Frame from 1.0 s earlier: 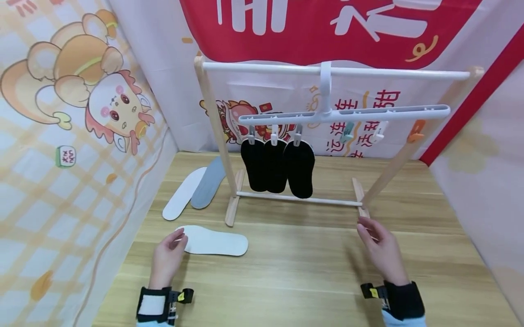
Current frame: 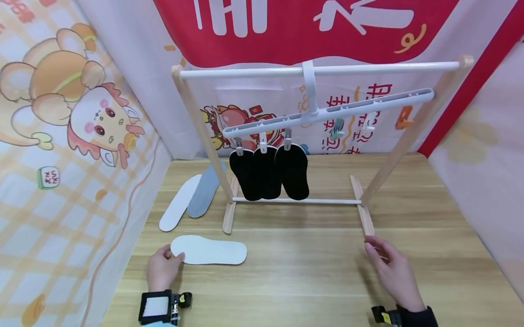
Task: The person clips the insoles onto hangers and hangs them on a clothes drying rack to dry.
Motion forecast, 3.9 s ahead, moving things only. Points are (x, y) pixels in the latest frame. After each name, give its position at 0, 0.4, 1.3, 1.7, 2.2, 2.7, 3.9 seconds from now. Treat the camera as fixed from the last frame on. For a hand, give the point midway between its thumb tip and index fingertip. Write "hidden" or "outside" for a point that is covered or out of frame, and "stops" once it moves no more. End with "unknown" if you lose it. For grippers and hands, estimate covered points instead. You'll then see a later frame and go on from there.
pale green insole: (209, 251) (211, 251) (243, 240) (251, 233) (263, 233) (275, 237) (275, 248)
left hand: (173, 249) (173, 246) (212, 226) (226, 221) (239, 218) (254, 219) (264, 221)
right hand: (362, 240) (363, 239) (358, 240) (352, 238) (349, 233) (347, 215) (327, 114)

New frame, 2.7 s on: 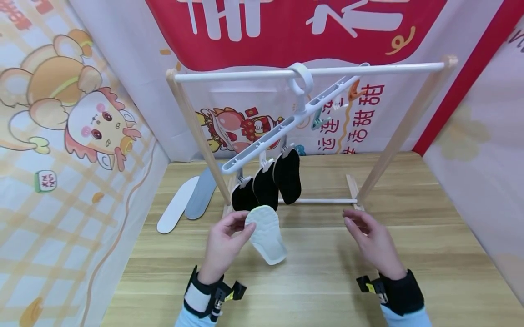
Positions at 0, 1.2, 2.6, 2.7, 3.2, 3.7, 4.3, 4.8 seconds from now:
pale green insole: (267, 235) (273, 241) (281, 221) (282, 216) (291, 201) (295, 197) (298, 193) (300, 190)
left hand: (249, 219) (259, 221) (272, 197) (274, 191) (282, 173) (286, 167) (291, 162) (293, 159)
right hand: (341, 214) (319, 115) (310, 127) (310, 128) stops

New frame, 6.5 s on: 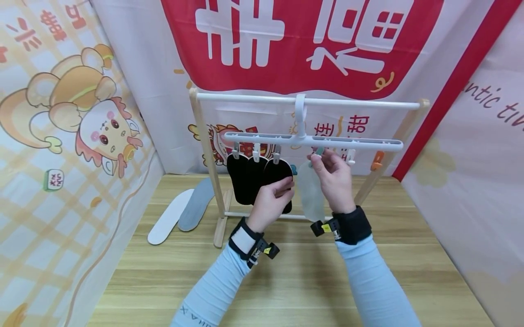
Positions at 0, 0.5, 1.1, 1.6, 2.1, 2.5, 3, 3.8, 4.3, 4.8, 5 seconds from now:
pale green insole: (310, 191) (314, 174) stops
left hand: (288, 183) (284, 189) (263, 201) (237, 214) (207, 228) (186, 221) (187, 200) (193, 196) (193, 200) (183, 194) (176, 193)
right hand: (310, 152) (314, 159) (323, 180) (341, 205) (348, 231) (343, 244) (343, 253) (354, 255) (354, 255) (350, 256) (350, 256)

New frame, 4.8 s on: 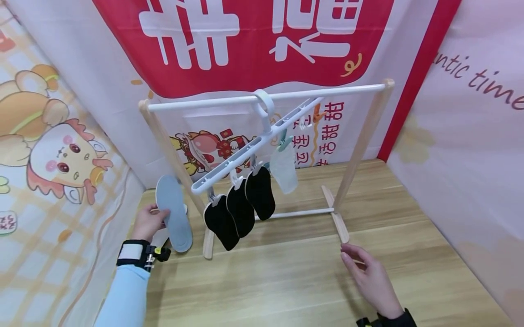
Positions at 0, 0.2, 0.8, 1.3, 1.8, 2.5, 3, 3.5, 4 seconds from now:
blue-gray insole: (174, 213) (167, 214) (165, 233) (167, 252) (181, 260) (208, 256) (225, 246) (243, 230) (258, 223)
left hand: (163, 208) (155, 208) (152, 229) (156, 250) (168, 257) (196, 252) (214, 244) (231, 230) (246, 222)
right hand: (338, 250) (337, 250) (334, 252) (332, 252) (329, 254) (329, 248) (327, 224) (329, 176) (314, 131)

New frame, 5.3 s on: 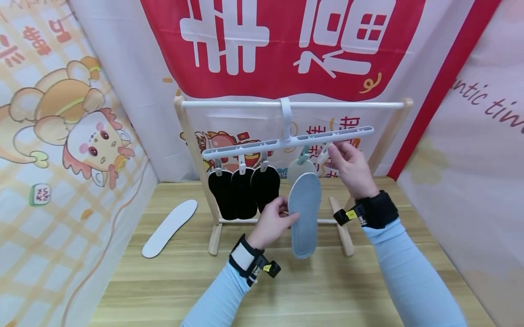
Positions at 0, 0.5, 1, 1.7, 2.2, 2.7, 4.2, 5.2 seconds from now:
blue-gray insole: (305, 214) (310, 211) (311, 211) (314, 206) (315, 202) (314, 200) (310, 208) (310, 208)
left hand: (294, 209) (299, 205) (300, 203) (304, 198) (305, 195) (303, 197) (280, 216) (177, 226)
right hand: (324, 143) (325, 146) (325, 147) (324, 148) (324, 149) (320, 150) (328, 173) (368, 223)

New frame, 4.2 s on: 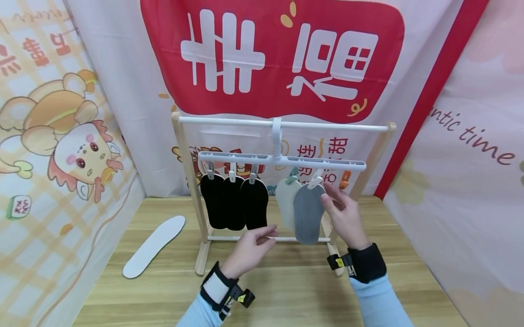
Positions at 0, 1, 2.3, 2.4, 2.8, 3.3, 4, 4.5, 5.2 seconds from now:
white insole: (154, 246) (154, 246) (154, 246) (154, 246) (176, 228) (172, 238) (190, 233) (219, 235) (253, 254)
left hand: (273, 231) (165, 241) (148, 220) (150, 220) (160, 229) (155, 227) (153, 227) (179, 236) (233, 249)
right hand: (320, 188) (359, 238) (341, 274) (336, 274) (336, 272) (336, 272) (336, 270) (340, 262) (349, 242)

